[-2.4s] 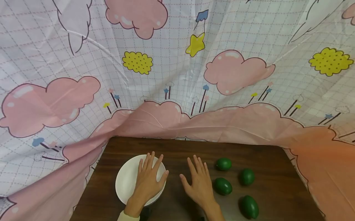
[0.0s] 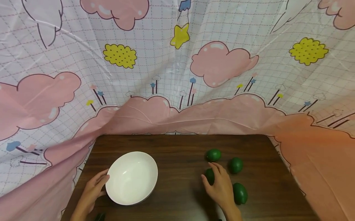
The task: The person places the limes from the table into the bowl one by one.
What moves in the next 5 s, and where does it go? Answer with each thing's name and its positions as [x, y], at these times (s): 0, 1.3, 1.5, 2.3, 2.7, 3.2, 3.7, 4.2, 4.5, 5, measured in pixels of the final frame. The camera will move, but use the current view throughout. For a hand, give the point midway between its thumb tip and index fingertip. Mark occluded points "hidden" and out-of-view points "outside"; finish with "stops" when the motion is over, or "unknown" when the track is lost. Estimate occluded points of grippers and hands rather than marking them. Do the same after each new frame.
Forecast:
green lime: [211, 176] [213, 177] [213, 177] [212, 177] [210, 177] [208, 175] [204, 175] [198, 174] [195, 173] [188, 172]
right hand: [207, 168] [215, 175] [215, 175] [214, 176] [212, 177] [210, 175] [207, 175] [201, 174] [197, 173] [190, 173]

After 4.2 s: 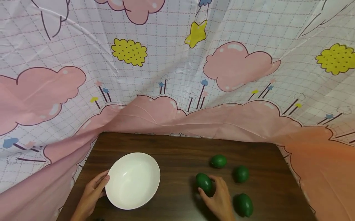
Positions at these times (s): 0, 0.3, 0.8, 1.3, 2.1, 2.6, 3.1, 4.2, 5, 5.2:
green lime: [204, 183] [201, 182] [194, 180] [190, 177] [182, 179] [176, 178] [165, 178] [150, 180] [142, 187] [142, 187]
right hand: [206, 181] [202, 180] [195, 179] [191, 177] [184, 177] [178, 176] [167, 177] [153, 178] stops

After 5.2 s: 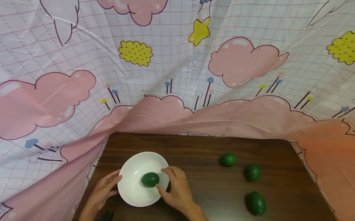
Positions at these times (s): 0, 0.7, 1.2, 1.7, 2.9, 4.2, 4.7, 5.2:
right hand: [162, 177] [174, 177] [183, 177] [192, 177] [210, 176] [217, 177] [220, 180] [226, 179]

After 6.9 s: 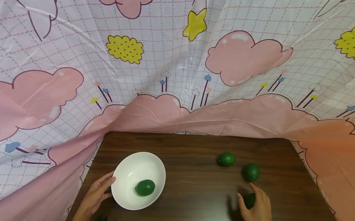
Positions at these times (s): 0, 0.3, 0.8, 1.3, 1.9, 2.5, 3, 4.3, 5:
green lime: [252, 202] [252, 202] [253, 203] [252, 205] [252, 205] [255, 206] [252, 204] [237, 191] [223, 188]
right hand: [245, 188] [248, 190] [250, 193] [249, 195] [253, 199] [254, 199] [251, 199] [237, 187] [223, 185]

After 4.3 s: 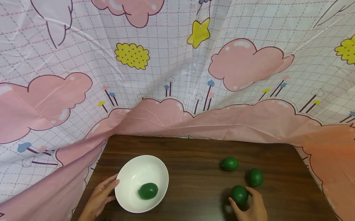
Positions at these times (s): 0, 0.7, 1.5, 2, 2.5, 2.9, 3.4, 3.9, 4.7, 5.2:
green lime: [240, 195] [226, 192] [212, 186] [201, 185] [197, 182] [191, 180] [182, 179] [174, 178] [163, 179] [158, 178]
right hand: [240, 192] [226, 189] [212, 184] [203, 183] [199, 180] [193, 179] [185, 179] [177, 178] [168, 180] [164, 180]

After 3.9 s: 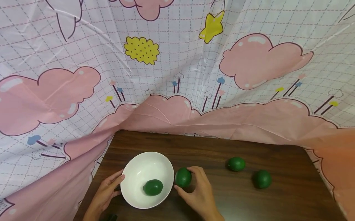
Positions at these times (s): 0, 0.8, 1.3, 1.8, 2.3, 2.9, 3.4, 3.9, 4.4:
green lime: [183, 177] [172, 178] [167, 178] [155, 179] stops
right hand: [183, 177] [173, 178] [169, 178] [168, 178] [177, 175] [187, 175] [202, 176] [217, 177] [226, 178]

